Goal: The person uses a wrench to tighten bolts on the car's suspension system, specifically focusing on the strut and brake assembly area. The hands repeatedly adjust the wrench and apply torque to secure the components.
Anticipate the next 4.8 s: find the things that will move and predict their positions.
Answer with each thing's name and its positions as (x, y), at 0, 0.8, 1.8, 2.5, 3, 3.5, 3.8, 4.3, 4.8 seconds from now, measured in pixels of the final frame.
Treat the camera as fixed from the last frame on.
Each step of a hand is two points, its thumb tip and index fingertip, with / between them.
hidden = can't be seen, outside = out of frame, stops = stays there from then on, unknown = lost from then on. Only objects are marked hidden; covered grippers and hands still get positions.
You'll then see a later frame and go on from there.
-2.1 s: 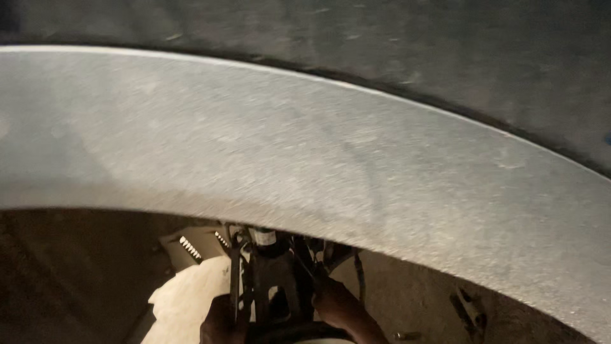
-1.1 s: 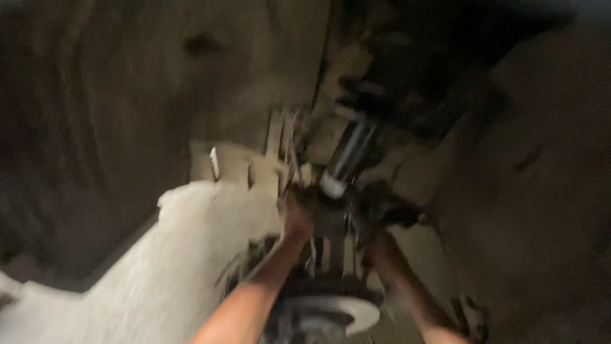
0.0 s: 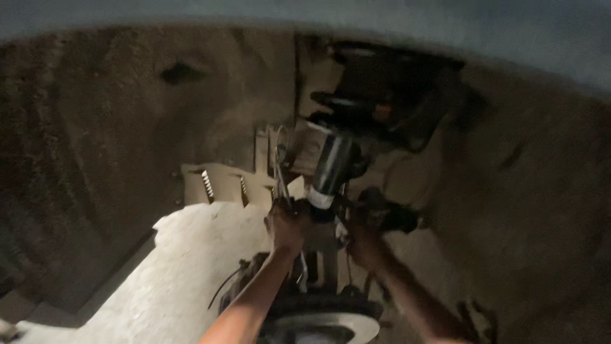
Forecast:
long silver offset ring wrench: (290, 215) (295, 214) (283, 203) (228, 232) (218, 239) (250, 211) (256, 214) (258, 213) (248, 213)
shorter metal wrench: (344, 225) hidden hidden (346, 216) (344, 214) (353, 222) (348, 218) (334, 214) hidden
left hand: (304, 204)/(294, 208) (308, 208)/(301, 212) (296, 203)/(285, 199) (259, 217)/(253, 216) (241, 227)/(244, 226) (271, 205)/(272, 201) (283, 197)/(280, 203) (283, 199)/(280, 203) (277, 192)/(275, 198)
right hand: (350, 236)/(342, 215) (339, 231)/(342, 217) (327, 240)/(341, 237) (314, 231)/(324, 230) (317, 232)/(325, 226) (306, 229)/(310, 219) (303, 234)/(311, 228) (302, 234)/(312, 229) (306, 234)/(312, 218)

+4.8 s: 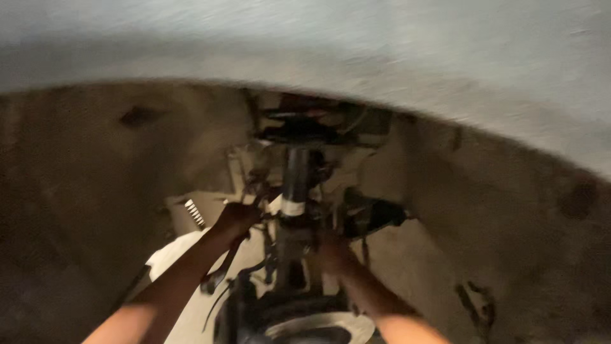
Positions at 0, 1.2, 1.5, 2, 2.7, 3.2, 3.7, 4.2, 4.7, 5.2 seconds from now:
long silver offset ring wrench: (238, 237) (253, 205) (261, 198) (262, 216) (264, 243) (264, 278) (271, 219) (266, 273) (254, 267) (274, 264)
left hand: (262, 211)/(262, 218) (277, 211)/(269, 210) (276, 200)/(267, 202) (284, 212)/(272, 214) (278, 234)/(274, 222) (277, 250)/(272, 242) (283, 224)/(278, 222) (278, 252)/(266, 252) (271, 257)/(268, 236) (278, 270)/(277, 247)
right hand: (295, 247)/(300, 231) (313, 243)/(309, 229) (306, 243)/(305, 233) (306, 244)/(309, 234) (301, 245)/(309, 233) (306, 240)/(315, 228) (302, 242)/(309, 229) (307, 244)/(312, 235) (307, 242)/(311, 231) (307, 236)/(311, 226)

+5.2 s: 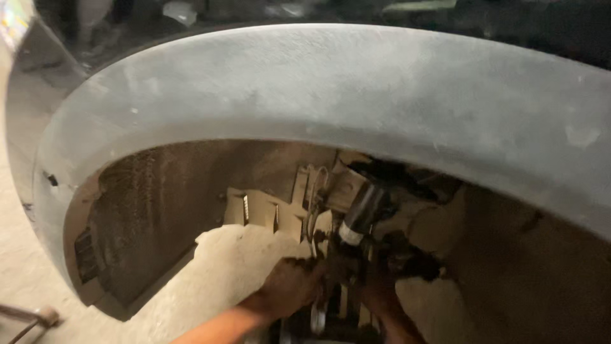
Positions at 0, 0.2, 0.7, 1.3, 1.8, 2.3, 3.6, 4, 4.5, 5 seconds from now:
long silver offset ring wrench: (315, 285) (312, 276) (279, 235) (312, 189) (324, 183) (329, 182) (307, 180) (321, 178) (334, 178) (330, 181)
left hand: (318, 292)/(320, 270) (305, 289)/(315, 266) (294, 252)/(293, 242) (306, 214)/(298, 216) (327, 201)/(316, 191) (331, 198)/(322, 188) (314, 190)/(307, 194) (332, 185)/(315, 185) (340, 178)/(326, 181) (358, 163)/(351, 155)
right hand: (345, 267)/(349, 259) (347, 270)/(351, 261) (343, 276)/(344, 263) (349, 273)/(354, 255) (356, 272)/(354, 261) (357, 273)/(357, 259) (357, 269)/(358, 251) (351, 267)/(346, 256) (350, 269)/(357, 259) (347, 264)/(351, 255)

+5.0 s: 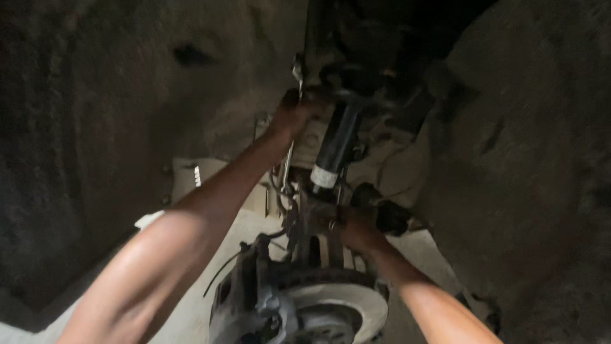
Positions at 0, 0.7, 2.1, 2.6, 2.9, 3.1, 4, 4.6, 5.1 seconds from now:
long silver offset ring wrench: (293, 132) (276, 262) (296, 192) (288, 124) (293, 128) (292, 121) (292, 119) (283, 126) (293, 133)
left hand: (321, 105)/(312, 103) (293, 339)/(283, 257) (268, 195)/(281, 165) (301, 129)/(290, 109) (301, 118)/(291, 108) (303, 115)/(291, 102) (301, 110)/(290, 96) (289, 117)/(282, 103) (309, 134)/(294, 115)
right hand: (320, 219)/(322, 212) (335, 220)/(341, 211) (334, 213)/(342, 209) (325, 219)/(323, 209) (325, 218)/(322, 211) (323, 216)/(324, 214) (326, 216)/(330, 208) (333, 214)/(336, 211) (331, 214)/(342, 205)

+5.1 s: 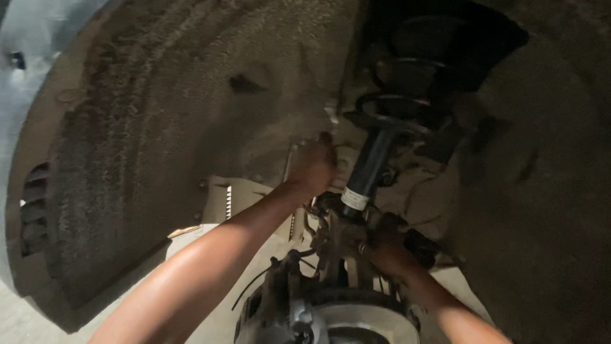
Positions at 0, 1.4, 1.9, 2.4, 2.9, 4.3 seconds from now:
long silver offset ring wrench: (325, 161) (311, 233) (318, 150) (319, 168) (309, 145) (315, 147)
left hand: (339, 162)/(326, 144) (315, 234)/(306, 213) (331, 128)/(319, 129) (336, 154)/(324, 153) (315, 137)/(309, 121) (328, 124)/(313, 113)
right hand: (357, 243)/(368, 235) (355, 243)/(367, 234) (354, 245)/(355, 240) (351, 245)/(351, 240) (353, 247)/(353, 241) (346, 248)/(349, 237)

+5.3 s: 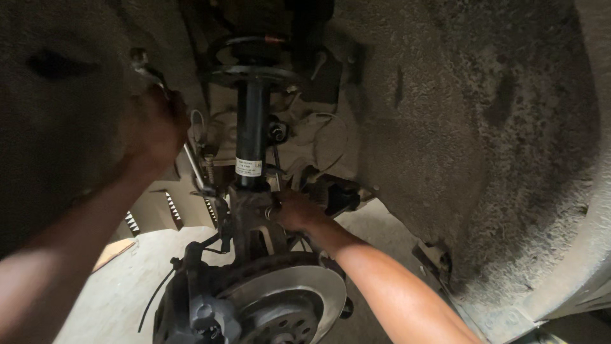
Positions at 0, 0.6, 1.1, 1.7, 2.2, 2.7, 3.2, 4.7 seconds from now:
long silver offset ring wrench: (179, 126) (208, 135) (219, 236) (220, 226) (249, 198) (199, 124) (205, 124) (211, 256)
left hand: (180, 98)/(164, 100) (213, 101)/(208, 94) (246, 267)/(247, 275) (230, 250)/(242, 222) (231, 207)/(238, 179) (205, 118)/(195, 102) (216, 120)/(202, 97) (259, 278)/(244, 235)
right hand: (263, 215)/(269, 204) (277, 217)/(283, 215) (286, 204)/(288, 184) (282, 201)/(286, 187) (294, 203)/(297, 187) (274, 206)/(284, 200) (280, 207)/(285, 196) (272, 204)/(283, 192)

